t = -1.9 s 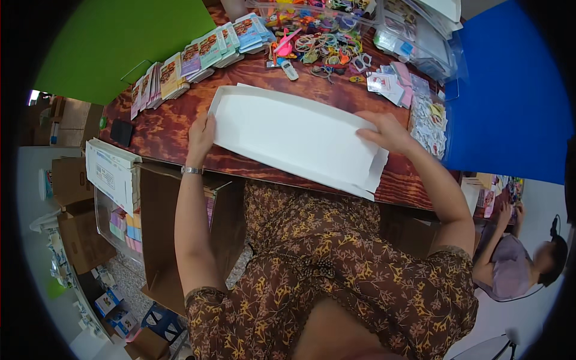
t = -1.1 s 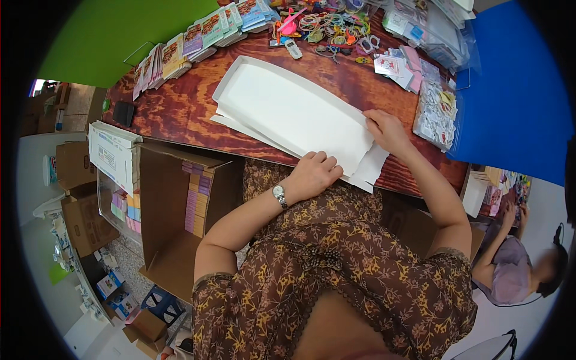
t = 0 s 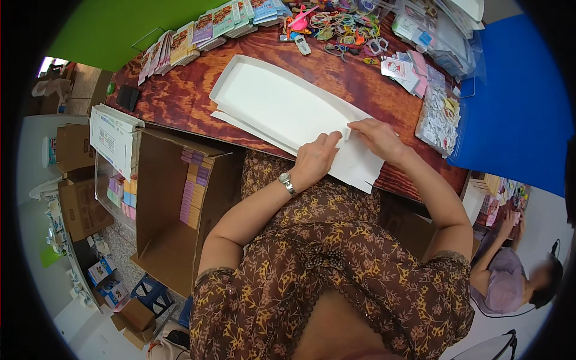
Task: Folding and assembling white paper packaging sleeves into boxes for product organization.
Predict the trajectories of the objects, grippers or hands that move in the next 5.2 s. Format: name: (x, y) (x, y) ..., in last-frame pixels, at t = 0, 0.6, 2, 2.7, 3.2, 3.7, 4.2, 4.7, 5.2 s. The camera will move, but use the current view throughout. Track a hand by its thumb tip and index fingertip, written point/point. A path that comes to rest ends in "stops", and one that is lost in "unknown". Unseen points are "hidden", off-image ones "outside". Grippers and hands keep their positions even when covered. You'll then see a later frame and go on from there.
white cardboard tray: (279, 107) (281, 104) (282, 96) (295, 89) (296, 89) (297, 88) (301, 86) (310, 87) (309, 72)
left hand: (336, 149)/(337, 142) (335, 149)/(344, 134) (328, 153)/(328, 150) (324, 157)/(324, 127) (327, 157)/(327, 142) (328, 156)/(324, 153) (331, 151)/(324, 145) (333, 154)/(324, 146) (298, 138)/(275, 121)
right hand: (359, 135)/(351, 125) (363, 131)/(365, 116) (353, 134)/(347, 129) (343, 133)/(344, 127) (346, 140)/(343, 132) (356, 141)/(349, 133) (355, 138)/(354, 132) (353, 145)/(355, 139) (349, 132)/(353, 127)

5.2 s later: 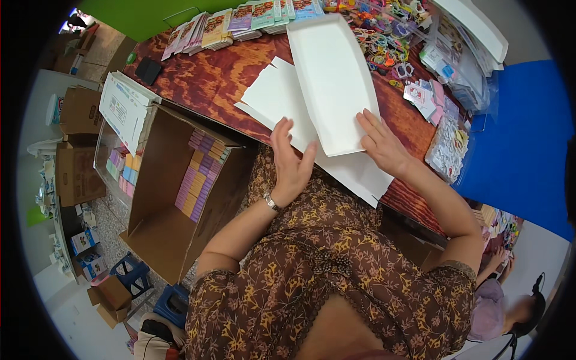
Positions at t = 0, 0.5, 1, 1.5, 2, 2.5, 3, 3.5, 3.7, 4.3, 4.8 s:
white cardboard tray: (334, 83) (313, 66) (330, 39) (472, 12) stops
white cardboard tray: (301, 126) (301, 126) (301, 126) (301, 126) (301, 126) (307, 119) (305, 119) (311, 126) (311, 125) (315, 128) (319, 129)
left hand: (320, 145)/(300, 125) (321, 130)/(325, 117) (331, 116)/(331, 104) (354, 113)/(356, 100) (295, 143)/(292, 129) (266, 119)/(237, 107) (264, 116)/(261, 109) (275, 110)/(274, 108) (275, 109)/(266, 97) (284, 107)/(271, 96) (278, 105)/(278, 101)
right hand: (366, 148)/(371, 144) (346, 153)/(349, 151) (344, 138)/(339, 130) (446, 39)/(442, 28) outside (289, 73)/(289, 59) (299, 76)/(294, 76) (298, 85)/(297, 85) (300, 86)/(295, 84) (297, 86)/(289, 76) (304, 85)/(299, 82)

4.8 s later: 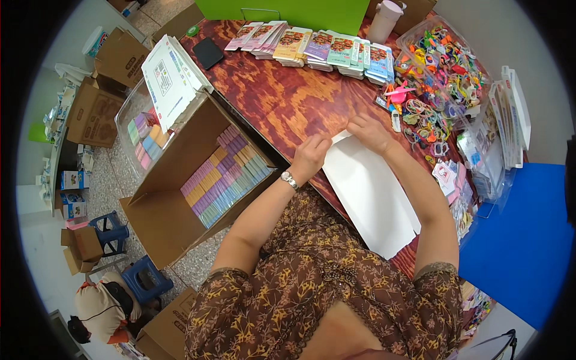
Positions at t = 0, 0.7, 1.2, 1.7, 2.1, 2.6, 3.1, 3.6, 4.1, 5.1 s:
white cardboard tray: (369, 192) (368, 194) (369, 195) (369, 194) (368, 195) (364, 198) (361, 199) (363, 201) (343, 169) (341, 150)
left hand: (328, 145)/(329, 141) (329, 149)/(327, 140) (330, 147)/(328, 141) (327, 142)/(327, 137) (322, 143)/(325, 138) (319, 143)/(326, 137) (317, 143)/(324, 134) (317, 143)/(327, 135) (329, 154)/(334, 140) (353, 217)/(365, 212)
right hand: (354, 134)/(351, 130) (348, 132)/(344, 126) (343, 138)/(343, 132) (348, 134)/(345, 130) (349, 133)/(346, 129) (341, 135)/(344, 130) (342, 136)/(342, 131) (342, 135)/(339, 127) (403, 202)/(405, 191) (387, 207)/(386, 196)

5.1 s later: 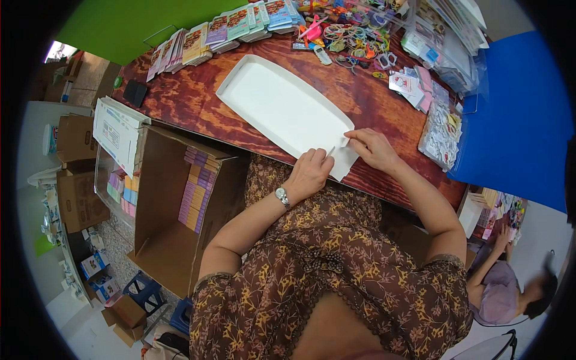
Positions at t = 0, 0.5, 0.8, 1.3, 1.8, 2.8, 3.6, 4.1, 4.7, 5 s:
white cardboard tray: (286, 111) (282, 105) (282, 105) (283, 105) (278, 102) (294, 89) (296, 89) (293, 89) (301, 89) (302, 91)
left hand: (324, 169)/(334, 158) (316, 160)/(326, 150) (322, 159)/(336, 141) (325, 156)/(336, 139) (323, 151)/(334, 136) (307, 151)/(311, 143) (302, 152)/(303, 150) (305, 153)/(305, 139) (309, 147)/(306, 131) (311, 148)/(309, 132)
right hand: (355, 142)/(348, 132) (343, 140)/(338, 136) (344, 136)/(341, 126) (355, 143)/(356, 122) (350, 137)/(340, 130) (337, 137)/(337, 132) (337, 141)/(336, 137) (335, 138)/(335, 132) (332, 131)/(335, 133) (334, 143)/(331, 139)

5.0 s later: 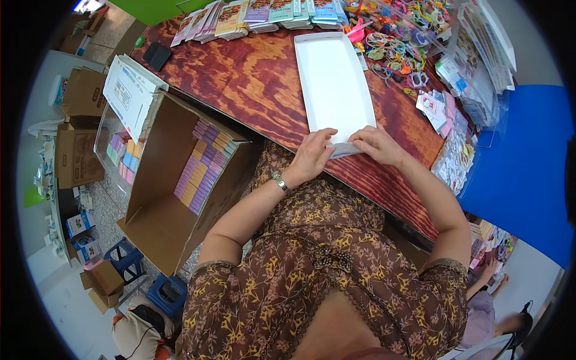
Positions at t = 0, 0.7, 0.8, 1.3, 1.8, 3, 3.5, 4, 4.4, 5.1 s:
white cardboard tray: (335, 90) (335, 91) (336, 91) (336, 93) (344, 95) (307, 63) (315, 75) (313, 76) (295, 73) (412, 22)
left hand: (332, 149)/(333, 132) (333, 156)/(338, 146) (335, 155)/(338, 145) (338, 162)/(334, 156) (338, 163)/(334, 153) (316, 139)/(314, 130) (320, 134)/(311, 121) (320, 129)/(314, 117) (315, 125)/(310, 117) (337, 78)/(337, 65)
right hand: (355, 148)/(352, 144) (359, 155)/(355, 142) (360, 157)/(353, 146) (361, 156)/(359, 150) (365, 158)/(359, 152) (350, 126)/(353, 114) (346, 124)/(348, 110) (344, 120)/(350, 109) (342, 127)/(348, 113) (404, 86)/(414, 67)

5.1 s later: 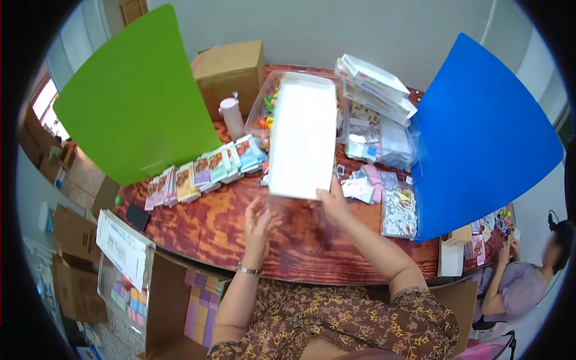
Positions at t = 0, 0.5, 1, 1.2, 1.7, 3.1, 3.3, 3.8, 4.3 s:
white cardboard tray: (303, 135) (367, 70) (379, 77) stops
stack of flat blue printed cartons: (249, 152) (249, 152) (249, 152) (249, 152) (249, 152) (242, 146) (237, 145) (278, 215) (281, 213)
left hand: (268, 211)/(266, 200) (282, 238)/(283, 233) (280, 245)/(280, 240) (300, 234)/(305, 225) (395, 206)/(387, 190) (248, 179)/(243, 163) (242, 173)/(236, 160) (264, 215)/(260, 210) (299, 222)/(265, 207)
right hand: (319, 189)/(321, 168) (356, 78)/(371, 81) (337, 77)/(341, 78) (321, 109)/(320, 105) (287, 160)/(283, 156) (250, 151)/(253, 145) (250, 155)/(251, 146) (291, 219)/(294, 213) (301, 220)/(302, 219)

